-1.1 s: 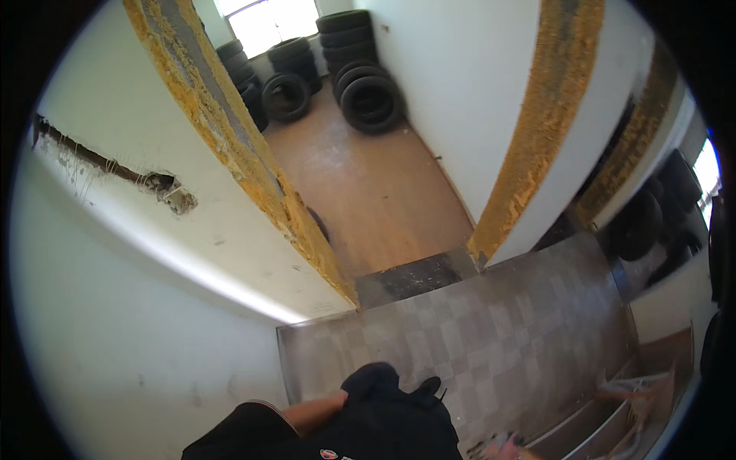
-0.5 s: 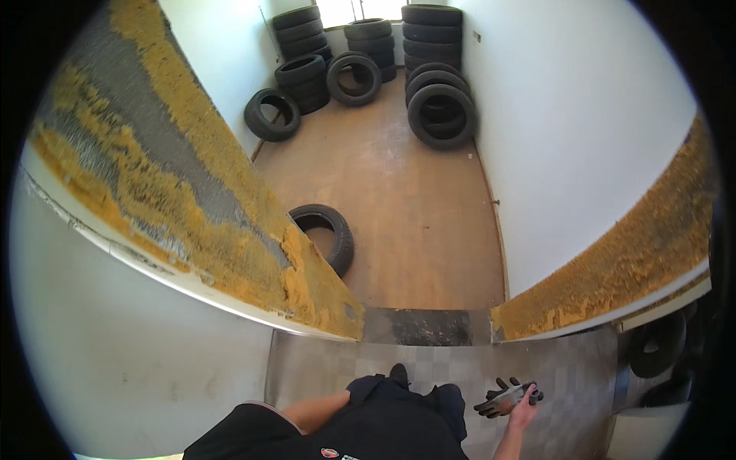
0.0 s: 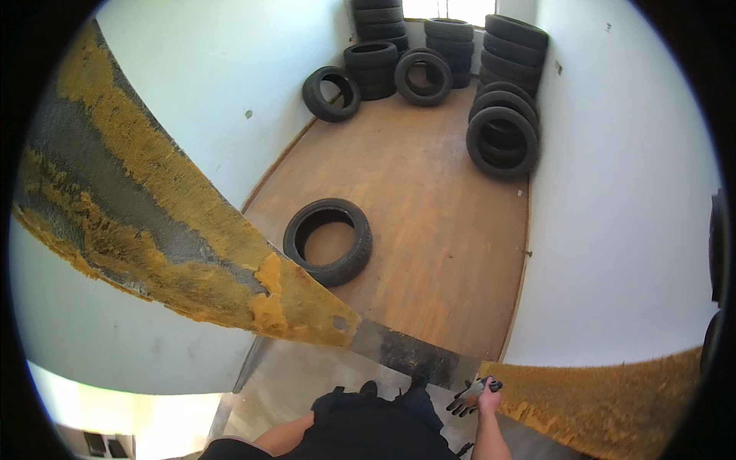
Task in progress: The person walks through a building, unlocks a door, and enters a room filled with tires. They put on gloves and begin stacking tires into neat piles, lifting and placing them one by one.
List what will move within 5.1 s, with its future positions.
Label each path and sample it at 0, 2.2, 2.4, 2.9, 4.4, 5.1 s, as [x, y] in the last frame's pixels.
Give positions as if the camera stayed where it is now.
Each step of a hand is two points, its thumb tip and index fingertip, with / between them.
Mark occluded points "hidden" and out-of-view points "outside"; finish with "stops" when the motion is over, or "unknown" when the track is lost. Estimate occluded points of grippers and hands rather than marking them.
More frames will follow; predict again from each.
pair of gray and black work gloves: [470, 396] [208, 401] [178, 398] [175, 350] [105, 399] [105, 435]
bunch of keys: hidden outside outside [158, 446] [138, 449] outside
left hand: [341, 404]/[341, 394] outside outside [157, 445]/[162, 447] [138, 451]/[141, 452] outside
right hand: [489, 377]/[487, 391] [194, 398]/[205, 392] [167, 394]/[177, 389] [163, 342]/[174, 341] [102, 401]/[104, 396] [102, 436]/[103, 431]

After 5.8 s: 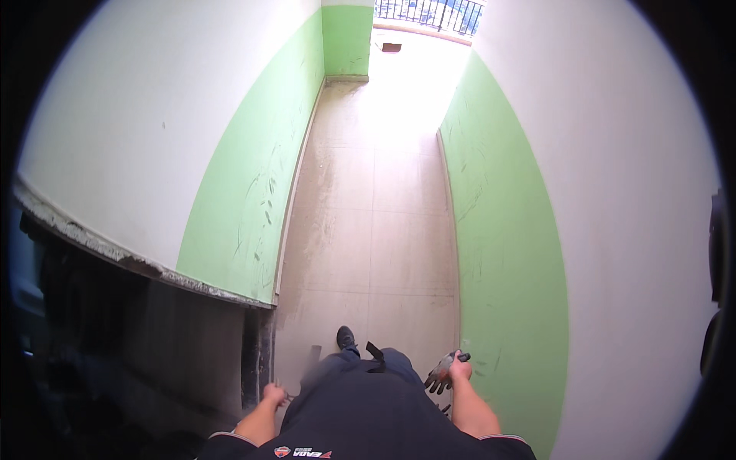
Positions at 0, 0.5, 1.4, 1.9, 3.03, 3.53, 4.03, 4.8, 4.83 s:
pair of gray and black work gloves: [444, 370] [448, 243] [438, 36] [426, 11] [464, 10] [483, 14] [505, 19] [542, 35] [543, 36]
bunch of keys: [285, 397] [287, 193] [392, 22] [414, 8] [460, 8] [479, 12] [503, 19] [540, 35] [542, 36]
left hand: [283, 386]/[278, 388] [292, 196]/[292, 201] [390, 18]/[393, 21] [412, 6]/[415, 8] [459, 7]/[462, 9] [478, 12]/[479, 14] [502, 19]/[503, 20] [538, 35]/[539, 35] [540, 35]/[541, 36]
right hand: [458, 349]/[457, 366] [459, 221]/[458, 242] [444, 32]/[442, 34] [428, 9]/[428, 11] [464, 9]/[465, 10] [483, 13]/[483, 14] [506, 19]/[506, 20] [542, 35]/[542, 36] [544, 36]/[544, 37]

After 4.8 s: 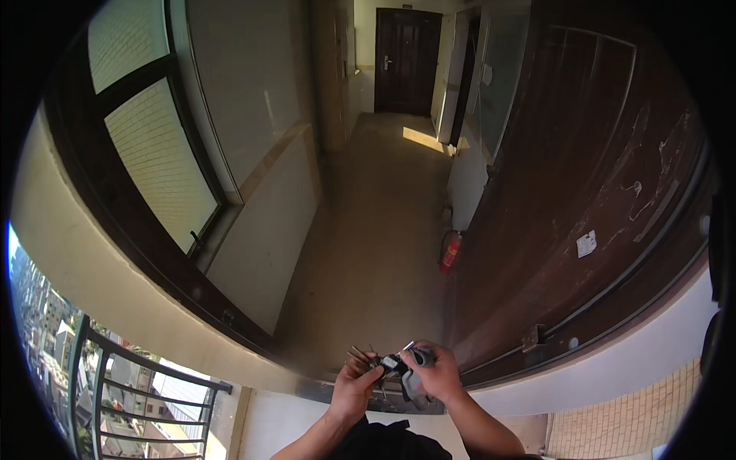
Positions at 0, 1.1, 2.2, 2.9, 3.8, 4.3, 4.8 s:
pair of gray and black work gloves: [416, 373] [398, 132] [415, 95] [410, 75] [406, 68] stops
bunch of keys: [388, 365] [388, 130] [369, 78] [381, 76] [390, 71] stops
left hand: [381, 373]/[375, 359] [379, 129]/[374, 125] [367, 78]/[367, 77] [380, 74]/[381, 75] [389, 70]/[391, 71] stops
right hand: [405, 357]/[408, 358] [390, 127]/[392, 130] [415, 91]/[416, 93] [411, 71]/[411, 73] [407, 66]/[407, 67] stops

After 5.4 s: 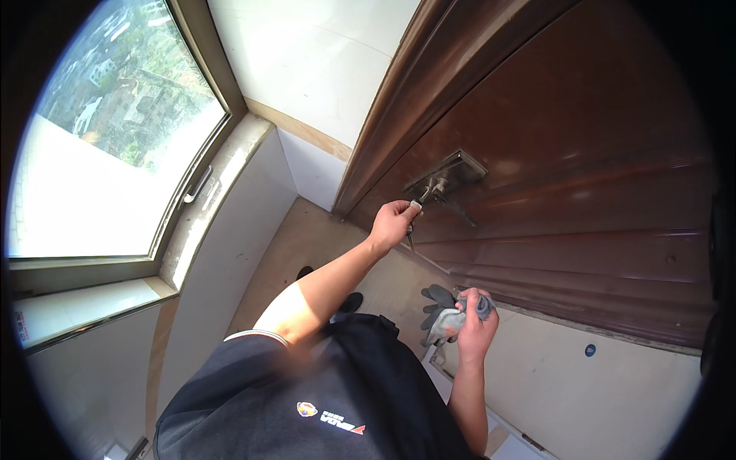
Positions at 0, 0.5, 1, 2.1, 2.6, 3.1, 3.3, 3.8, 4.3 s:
pair of gray and black work gloves: [450, 316] [462, 274] [458, 261] [465, 260] [459, 298] [451, 372] [451, 394] [448, 438] [448, 445]
bunch of keys: [413, 215] [421, 216] [420, 211] [401, 196] [416, 225] [410, 319] [413, 353] [422, 418] [441, 444]
dark red-brown paneled door with lever handle: [552, 207] [552, 207] [552, 207] [538, 202] [493, 169] [484, 237] [479, 266] [530, 326] [545, 327]
left hand: [417, 205]/[420, 216] [422, 209]/[427, 217] [421, 210]/[421, 221] [432, 205]/[427, 201] [420, 229]/[420, 238] [411, 319]/[415, 320] [411, 355]/[417, 350] [417, 416]/[419, 414] [440, 439]/[437, 436]
right hand: [475, 290]/[464, 296] [474, 243]/[471, 242] [461, 219]/[466, 209] [461, 209]/[468, 208] [442, 260]/[455, 250] [436, 352]/[447, 333] [443, 373]/[455, 356] [443, 429]/[445, 425] [440, 440]/[448, 434]

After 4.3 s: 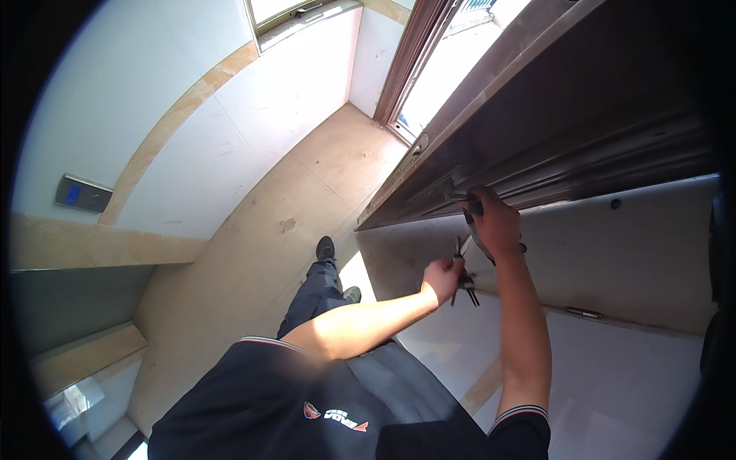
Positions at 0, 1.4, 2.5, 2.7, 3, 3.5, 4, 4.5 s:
pair of gray and black work gloves: [477, 225] [359, 316] hidden hidden [566, 148] [582, 146] [618, 158] [619, 169]
bunch of keys: [462, 277] [329, 124] [481, 55] [488, 58] [491, 64] [544, 84] [577, 100] hidden
dark red-brown paneled door with lever handle: [552, 132] [543, 283] [543, 283] [543, 283] hidden hidden hidden hidden
left hand: [462, 257]/[456, 265] [331, 122]/[321, 125] [485, 53]/[477, 54] [490, 58]/[483, 59] [497, 69]/[493, 68] [561, 81]/[559, 80] [580, 104]/[578, 104] [613, 125]/[611, 123]
right hand: [466, 205]/[476, 194] [393, 311]/[395, 324] [445, 175]/[446, 185] [499, 143]/[495, 151] [570, 147]/[572, 152] [590, 152]/[590, 157] [622, 160]/[622, 165] [623, 178]/[621, 179]

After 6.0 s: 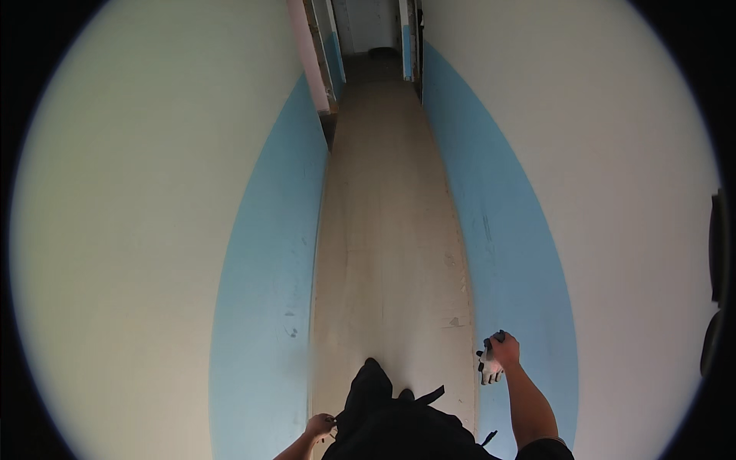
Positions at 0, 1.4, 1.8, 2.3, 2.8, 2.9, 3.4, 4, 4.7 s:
pair of gray and black work gloves: [490, 361] [440, 129] [439, 124] [416, 63] [422, 49] [426, 45] [455, 66] [485, 60] [499, 56]
left hand: [335, 423]/[331, 427] [355, 136]/[354, 143] [361, 103]/[360, 108] [378, 71]/[378, 76] [398, 59]/[397, 62] [401, 58]/[400, 62] [423, 44]/[422, 46] [439, 53]/[437, 54] [467, 40]/[466, 41]
right hand: [491, 341]/[498, 340] [440, 120]/[446, 125] [438, 120]/[443, 124] [417, 59]/[420, 62] [426, 46]/[429, 49] [431, 43]/[433, 45] [462, 64]/[464, 68] [489, 58]/[491, 61] [500, 55]/[503, 57]

